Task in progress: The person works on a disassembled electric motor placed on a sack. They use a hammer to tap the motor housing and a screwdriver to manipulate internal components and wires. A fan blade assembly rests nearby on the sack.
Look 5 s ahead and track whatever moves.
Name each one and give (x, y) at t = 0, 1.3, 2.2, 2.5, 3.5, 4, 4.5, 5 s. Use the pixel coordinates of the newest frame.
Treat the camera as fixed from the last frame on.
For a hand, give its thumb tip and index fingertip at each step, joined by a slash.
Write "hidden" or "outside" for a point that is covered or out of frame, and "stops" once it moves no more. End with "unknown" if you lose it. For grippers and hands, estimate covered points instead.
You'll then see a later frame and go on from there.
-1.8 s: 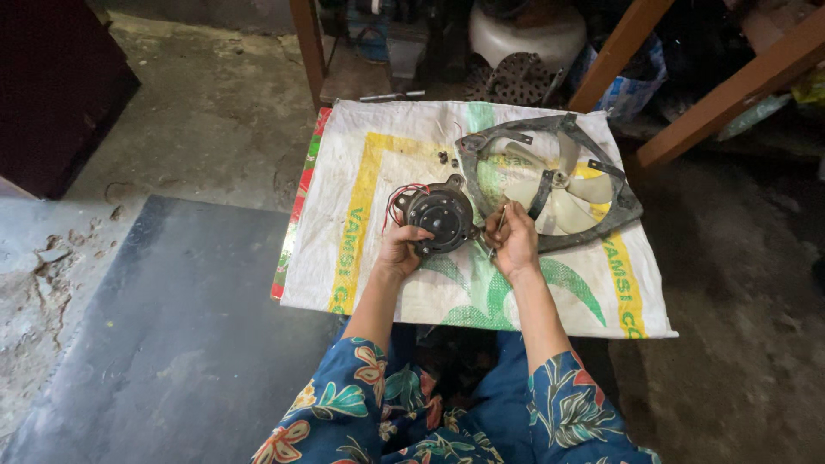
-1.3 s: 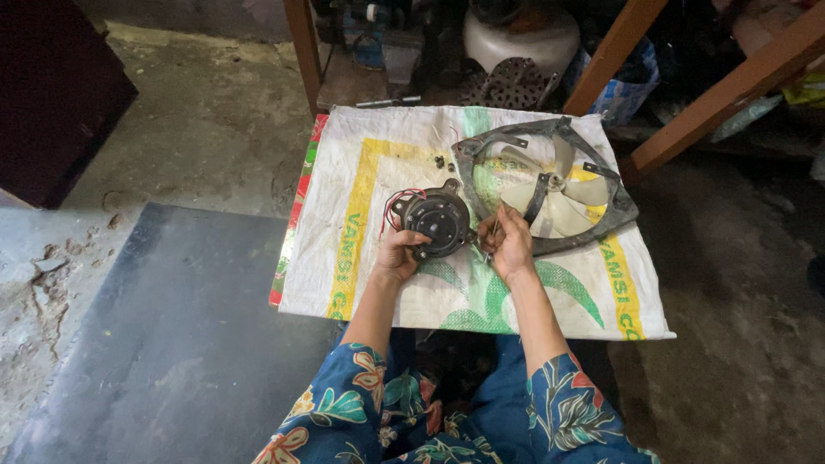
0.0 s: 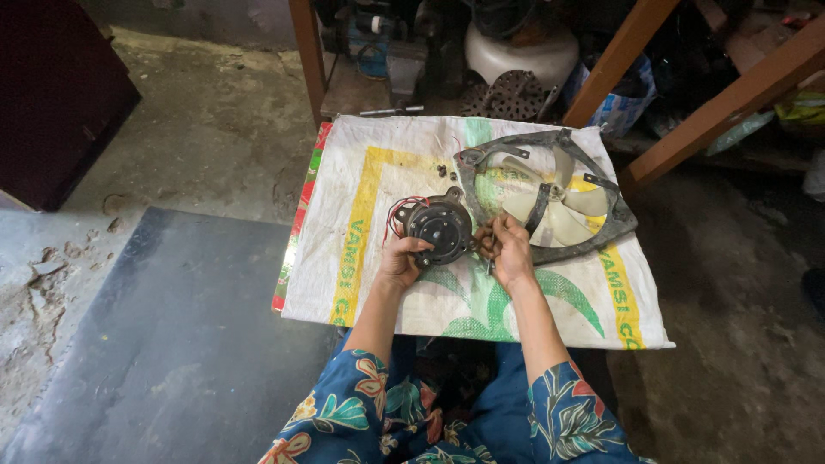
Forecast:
left hand: (419, 246)/(423, 218) (410, 226)/(419, 220) (416, 225)/(422, 222) stops
right hand: (498, 218)/(491, 224) (458, 193)/(451, 192) (456, 200)/(450, 193) (455, 205)/(447, 197) (455, 198)/(445, 196) (457, 199)/(450, 193) (459, 197)/(454, 195) (463, 195)/(462, 194)

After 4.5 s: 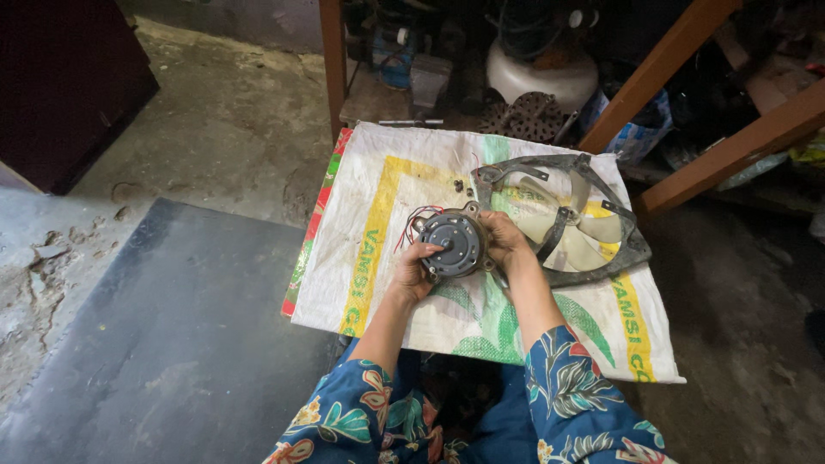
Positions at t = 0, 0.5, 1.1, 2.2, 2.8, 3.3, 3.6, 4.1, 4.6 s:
black round electric motor with red wires: (452, 244) (453, 245) (453, 245) (450, 244) (452, 249) (453, 259) (452, 263) stops
left hand: (430, 250)/(440, 238) (429, 250)/(441, 237) (431, 251)/(442, 236) (429, 251)/(441, 237) (432, 258)/(448, 246) (446, 277)/(444, 238) (443, 275)/(397, 228) (460, 224)/(452, 211) (429, 284)/(464, 228)
right hand: (472, 221)/(468, 219) (477, 219)/(475, 218) (477, 220)/(463, 218) (479, 215)/(460, 223) (471, 251)/(465, 235) (472, 264)/(464, 244) (469, 269)/(463, 244) (462, 274)/(464, 239) (462, 282)/(462, 240)

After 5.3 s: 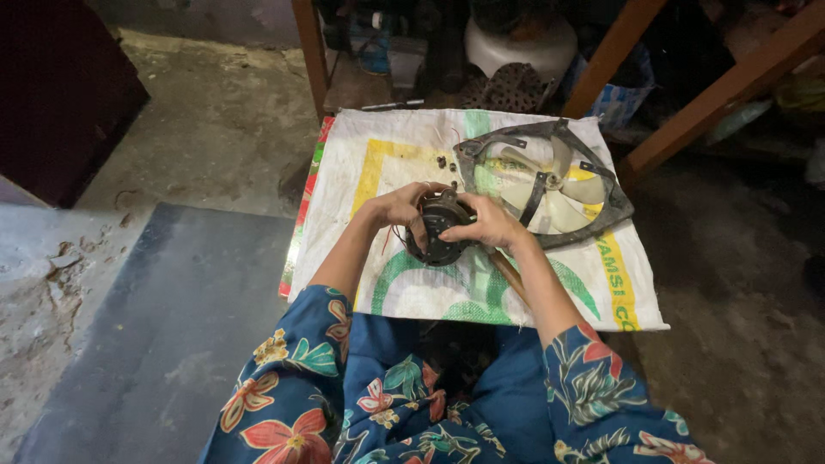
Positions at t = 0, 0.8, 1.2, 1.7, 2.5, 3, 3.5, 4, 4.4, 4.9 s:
black round electric motor with red wires: (438, 229) (435, 227) (437, 220) (434, 216) (431, 215) (433, 213) stops
hammer with wooden handle: (508, 271) (508, 266) (517, 267) (497, 276) (494, 266) (501, 263) (487, 271) (478, 284) (483, 284) (490, 267)
left hand: (421, 246)/(451, 193) (422, 240)/(439, 194) (423, 231)/(441, 197) (422, 223)/(439, 199) (415, 221)/(435, 197) (416, 220)/(434, 196) (426, 221)/(437, 197) stops
right hand: (448, 244)/(449, 209) (492, 258)/(501, 251) (491, 269)/(498, 251) (476, 289)/(467, 276) (478, 287)/(463, 271) (479, 283)/(468, 267) (453, 279)/(453, 262) (449, 295)/(443, 279) (458, 290)/(446, 276) (461, 262)/(458, 252)

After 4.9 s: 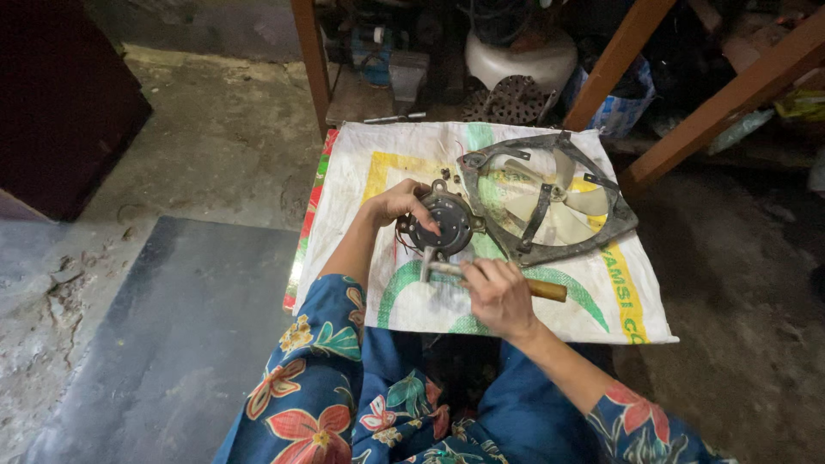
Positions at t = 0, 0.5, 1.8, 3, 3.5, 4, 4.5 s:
hammer with wooden handle: (494, 278) (520, 279) (513, 281) stops
left hand: (428, 231)/(440, 208) (428, 242)/(445, 208) (445, 197)/(441, 195) (445, 198)/(440, 196) (447, 200)/(443, 200) (448, 200)/(444, 197) (448, 202)/(455, 193)
right hand: (464, 274)/(461, 264) (492, 294)/(492, 279) (431, 262)/(474, 213) stops

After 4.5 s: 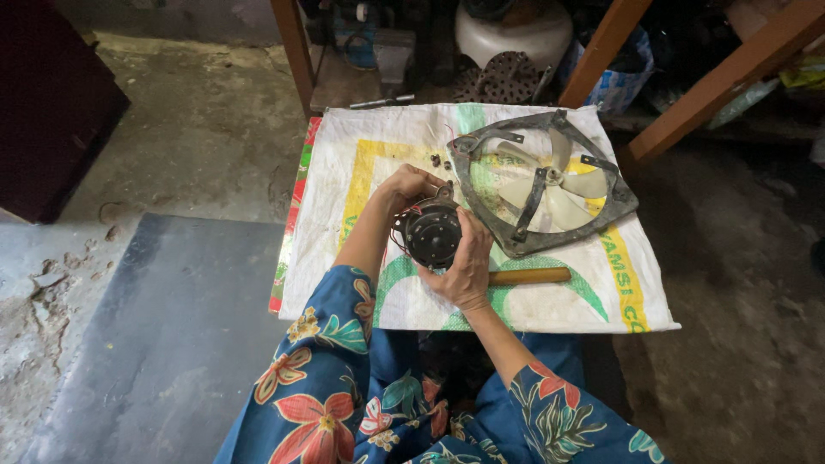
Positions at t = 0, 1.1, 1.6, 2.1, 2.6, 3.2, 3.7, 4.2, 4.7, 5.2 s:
thin metal screwdriver: hidden hidden hidden hidden (425, 167) (450, 227) (450, 234) (451, 233) (451, 232) (444, 234)
left hand: (437, 195)/(444, 185) (435, 193)/(427, 195) (439, 185)/(430, 191) (442, 180)/(438, 189) (419, 141)/(418, 154) (456, 260)/(453, 254) (456, 269)/(453, 262) (457, 268)/(452, 261) (457, 254)/(452, 246) (451, 249)/(446, 241)
right hand: (418, 259)/(461, 210) (419, 257)/(463, 208) (419, 255)/(463, 207) (421, 252)/(467, 205) (421, 254)/(465, 207) (448, 249)/(465, 213) (449, 253)/(464, 214) (449, 254)/(463, 215) (450, 250)/(463, 214) (439, 250)/(464, 214)

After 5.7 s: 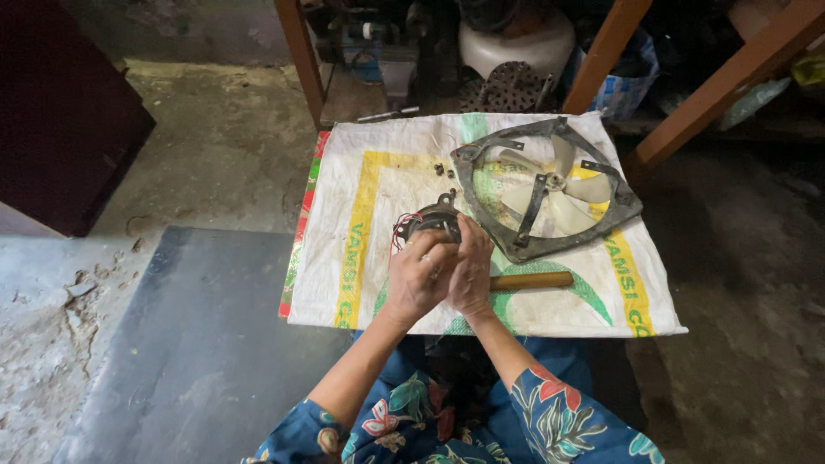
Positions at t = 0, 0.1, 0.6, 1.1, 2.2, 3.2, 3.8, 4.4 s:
black round electric motor with red wires: (433, 232) (433, 232) (435, 232) (436, 232) (442, 236) (454, 220) (450, 232) (445, 231)
thin metal screwdriver: (449, 232) (445, 232) (449, 230) hidden hidden (486, 248) stops
left hand: (455, 258)/(455, 249) (447, 249)/(444, 241) (454, 249)/(448, 241) (456, 246)/(452, 238) (434, 246)/(442, 209) (465, 246)/(446, 196) (456, 255)/(434, 203) (458, 255)/(425, 209)
right hand: (440, 254)/(462, 214) (430, 260)/(465, 218) (430, 256)/(463, 216) (434, 255)/(465, 219) (428, 267)/(469, 215) (487, 262)/(488, 245) (483, 256)/(483, 252) (482, 252)/(483, 250)

